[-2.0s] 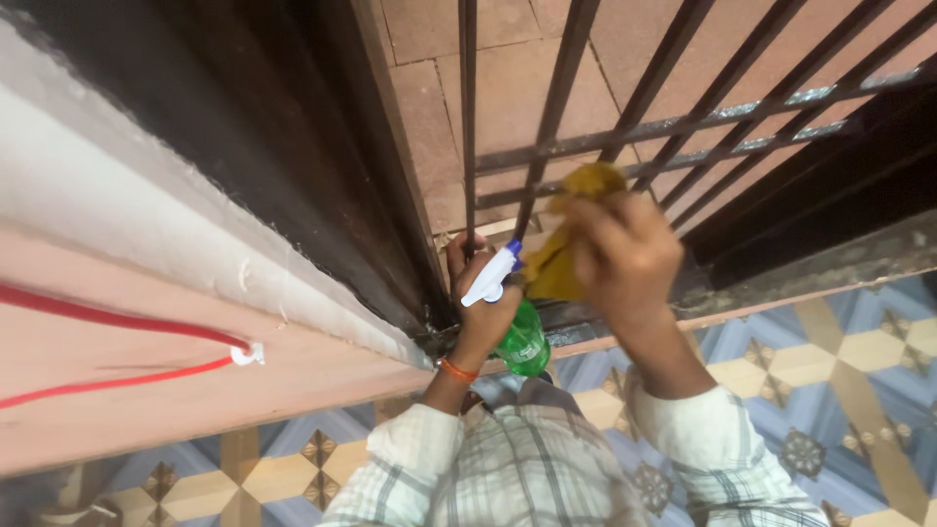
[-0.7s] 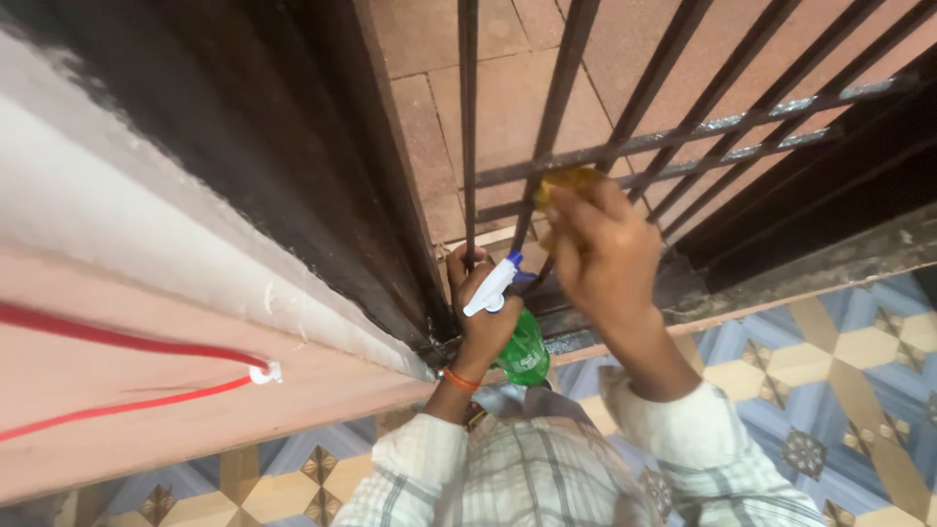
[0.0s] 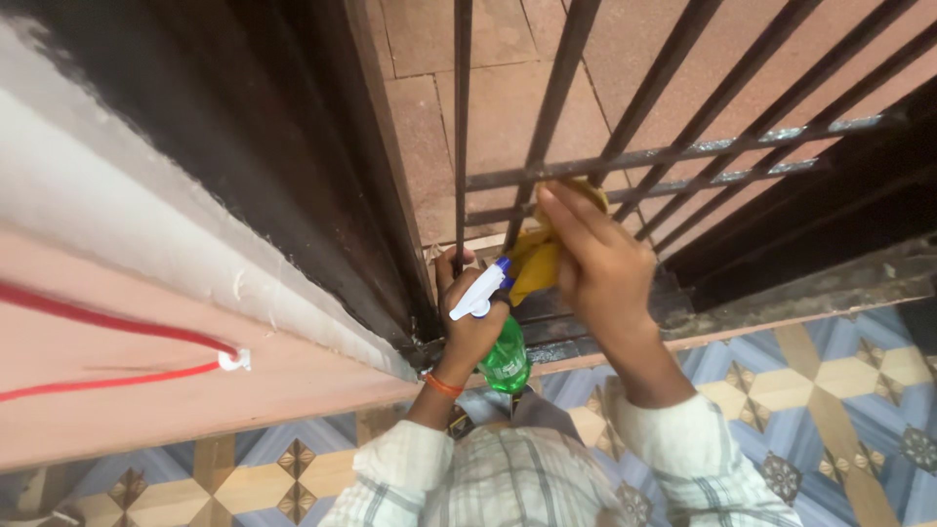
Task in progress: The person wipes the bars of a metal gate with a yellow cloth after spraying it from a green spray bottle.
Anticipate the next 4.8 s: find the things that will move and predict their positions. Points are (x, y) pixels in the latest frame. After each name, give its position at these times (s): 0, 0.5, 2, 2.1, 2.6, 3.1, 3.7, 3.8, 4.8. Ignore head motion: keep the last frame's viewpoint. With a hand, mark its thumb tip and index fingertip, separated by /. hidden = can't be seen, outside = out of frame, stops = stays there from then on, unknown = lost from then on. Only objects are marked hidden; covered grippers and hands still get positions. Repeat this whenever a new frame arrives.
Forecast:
green spray bottle: (498, 334) (503, 328) (517, 325) (514, 327) (506, 327) (490, 331) (500, 328) (507, 327) (515, 318)
yellow cloth: (545, 249) (546, 245) (746, 200) (753, 194) (757, 203) (756, 193) (707, 217) (701, 217) (718, 178)
dark metal barred gate: (656, 173) (652, 168) (595, 184) (592, 187) (565, 203) (524, 208) (540, 206) (547, 205) (565, 187)
left hand: (497, 300)/(494, 282) (497, 296)/(497, 277) (499, 304)/(491, 284) (497, 305)/(488, 285) (488, 305)/(483, 282) (467, 301)/(456, 273) (478, 299)/(467, 273) (484, 299)/(473, 272) (493, 294)/(483, 268)
right hand: (570, 224)/(553, 185) (568, 228)/(546, 194) (776, 178)/(769, 152) (775, 174)/(769, 156) (796, 176)/(793, 153) (775, 170)/(774, 150) (714, 228)/(743, 187) (706, 240)/(741, 191) (740, 178)/(745, 157)

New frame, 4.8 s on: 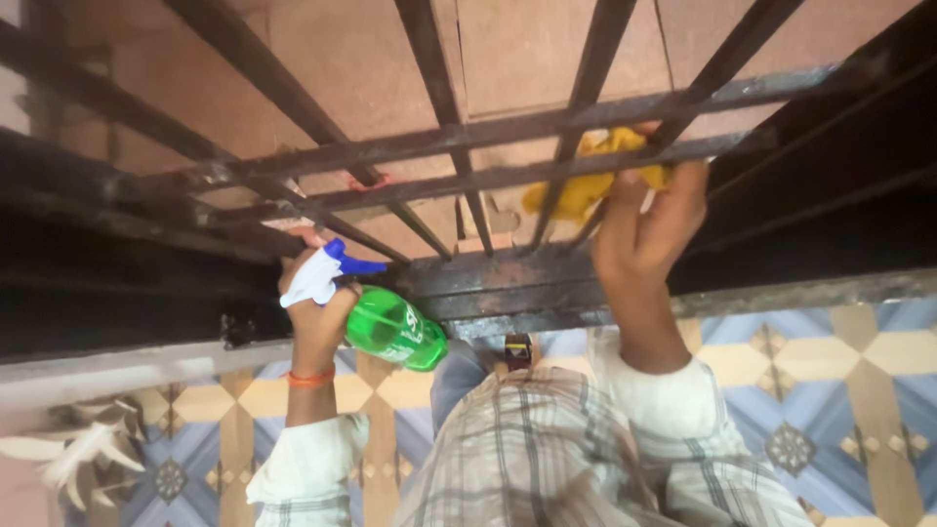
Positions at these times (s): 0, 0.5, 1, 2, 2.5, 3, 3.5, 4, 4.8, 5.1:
green spray bottle: (378, 315) (378, 328) (379, 324) (377, 325) (375, 326) (374, 326) (369, 325) (385, 331) (416, 311) (406, 314)
yellow cloth: (597, 176) (578, 241) (582, 230) (576, 229) (575, 236) (583, 210) (569, 214) (561, 249) (562, 236) (566, 213)
dark metal barred gate: (463, 158) (495, 167) (481, 161) (487, 164) (483, 169) (474, 170) (469, 163) (481, 163) stops
left hand: (352, 287)/(344, 257) (357, 296)/(350, 268) (355, 294)/(344, 266) (358, 295)/(350, 273) (355, 297)/(346, 274) (352, 296)/(341, 275) (345, 293)/(337, 268) (370, 306)/(363, 285) (424, 281)/(427, 259) (422, 287)/(420, 264)
right hand: (628, 179)/(641, 147) (587, 232)/(600, 217) (603, 220)/(613, 195) (595, 225)/(601, 195) (586, 227)/(597, 208) (616, 190)/(638, 157) (592, 207)/(612, 177) (565, 240)/(575, 224) (572, 224)/(586, 197) (583, 198)/(612, 171)

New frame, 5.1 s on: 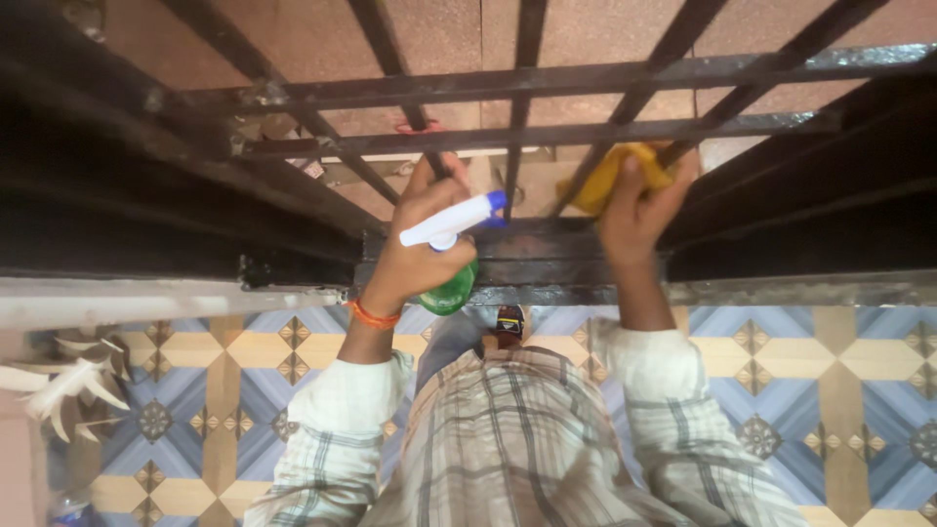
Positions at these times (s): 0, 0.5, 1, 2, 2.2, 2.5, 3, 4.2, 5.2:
green spray bottle: (447, 263) (432, 271) (426, 272) (427, 263) (428, 266) (430, 268) (430, 274) (426, 276) (422, 273)
yellow cloth: (612, 176) (603, 186) (583, 213) (591, 203) (631, 154) (585, 214) (602, 165) (593, 232) (556, 199)
dark metal barred gate: (520, 110) (557, 111) (587, 70) (585, 86) (576, 90) (569, 89) (563, 91) (584, 83) (568, 78)
left hand: (464, 237)/(467, 212) (462, 243)/(471, 211) (465, 231)/(475, 197) (465, 229)/(475, 192) (464, 233)/(475, 206) stops
right hand: (634, 161)/(667, 136) (633, 179)/(651, 156) (592, 201)/(606, 185) (609, 189)/(635, 157) (666, 136)/(712, 94) (597, 202)/(620, 183) (649, 143)/(685, 114) (611, 240)/(642, 204) (590, 152)/(601, 118)

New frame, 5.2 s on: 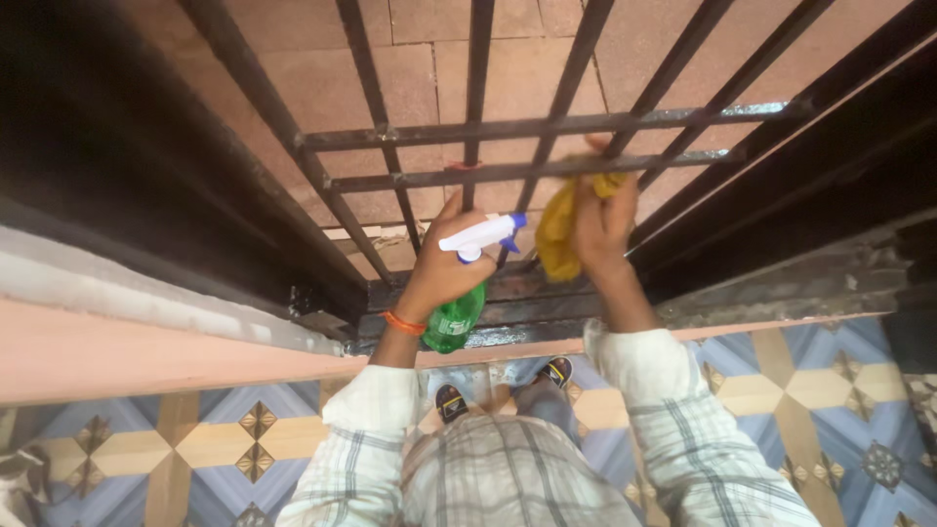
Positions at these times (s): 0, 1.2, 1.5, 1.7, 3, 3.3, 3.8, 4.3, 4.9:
yellow cloth: (565, 224) (523, 265) (551, 216) (541, 229) (538, 277) (540, 205) (523, 214) (523, 198) (516, 198)
left hand: (486, 252)/(502, 230) (487, 256)/(498, 225) (487, 255)/(497, 230) (484, 258)/(493, 231) (482, 259)/(496, 229) (478, 263)/(487, 237) (474, 267)/(480, 248) (473, 268)/(479, 247) (480, 270)/(491, 245)
right hand: (590, 186)/(594, 163) (535, 247)/(535, 236) (567, 187)/(583, 162) (557, 198)/(564, 184) (562, 281)/(555, 268) (547, 210)/(550, 180) (535, 232)/(536, 204) (522, 205)/(536, 173) (527, 198)/(543, 158)

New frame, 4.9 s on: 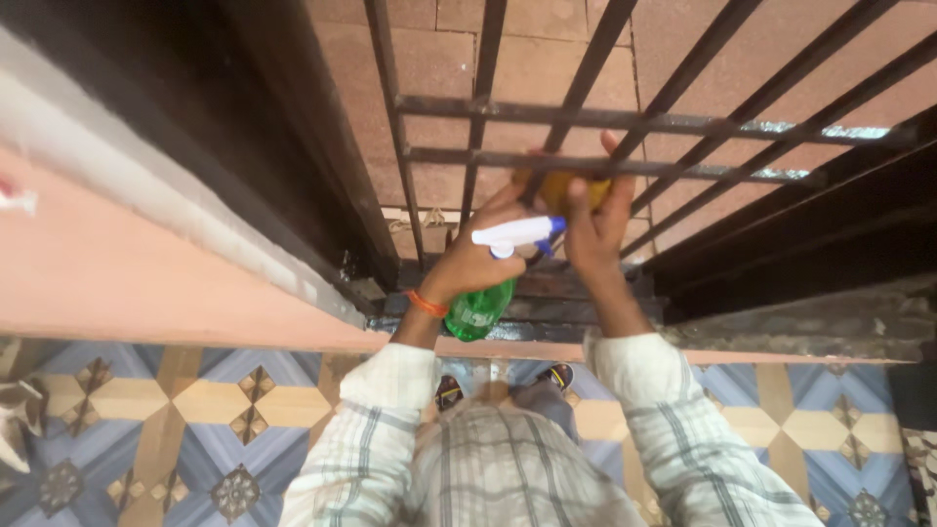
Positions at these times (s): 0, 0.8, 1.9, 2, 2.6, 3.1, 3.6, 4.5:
green spray bottle: (486, 288) (489, 286) (501, 288) (509, 289) (517, 289) (494, 287) (465, 277) (454, 260)
yellow cloth: (568, 190) (575, 181) (538, 256) (539, 259) (541, 258) (605, 236) (569, 216) (537, 167)
left hand: (521, 258)/(537, 234) (524, 255)/(537, 235) (529, 258)/(545, 234) (537, 259)/(549, 239) (535, 255)/(554, 229) (499, 258)/(515, 216) (477, 257)/(481, 241) (471, 245)/(472, 233)
right hand: (581, 192)/(601, 154) (585, 179)/(599, 147) (549, 246)/(554, 227) (550, 240)/(555, 221) (551, 243)/(555, 226) (621, 263)/(623, 228) (562, 244)/(574, 198) (551, 179)/(565, 157)

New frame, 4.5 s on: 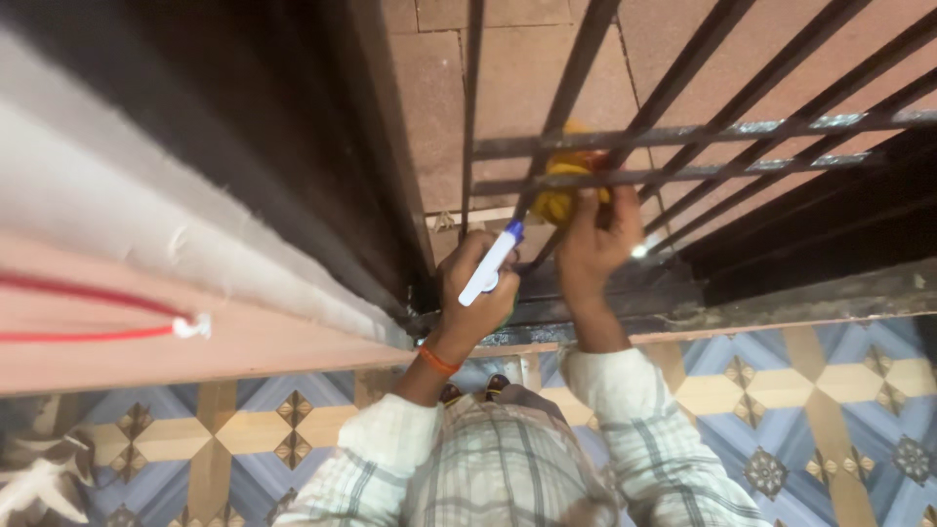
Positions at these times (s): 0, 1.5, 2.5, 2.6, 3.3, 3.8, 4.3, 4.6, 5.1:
yellow cloth: (567, 179) (557, 196) (546, 223) (530, 245) (552, 208) (549, 199) (521, 240) (551, 185) (525, 238)
dark metal barred gate: (678, 157) (689, 142) (684, 148) (684, 147) (688, 149) (683, 136) (678, 134) (690, 136) (680, 140)
left hand: (505, 267)/(506, 256) (506, 252)/(505, 240) stops
right hand: (582, 189)/(595, 165) (570, 192)/(569, 180) (557, 212)/(553, 200) (537, 241)/(535, 229) (566, 194)/(563, 180) (556, 194)/(564, 171) (531, 236)/(529, 223) (563, 173)/(570, 153) (531, 226)/(531, 214)

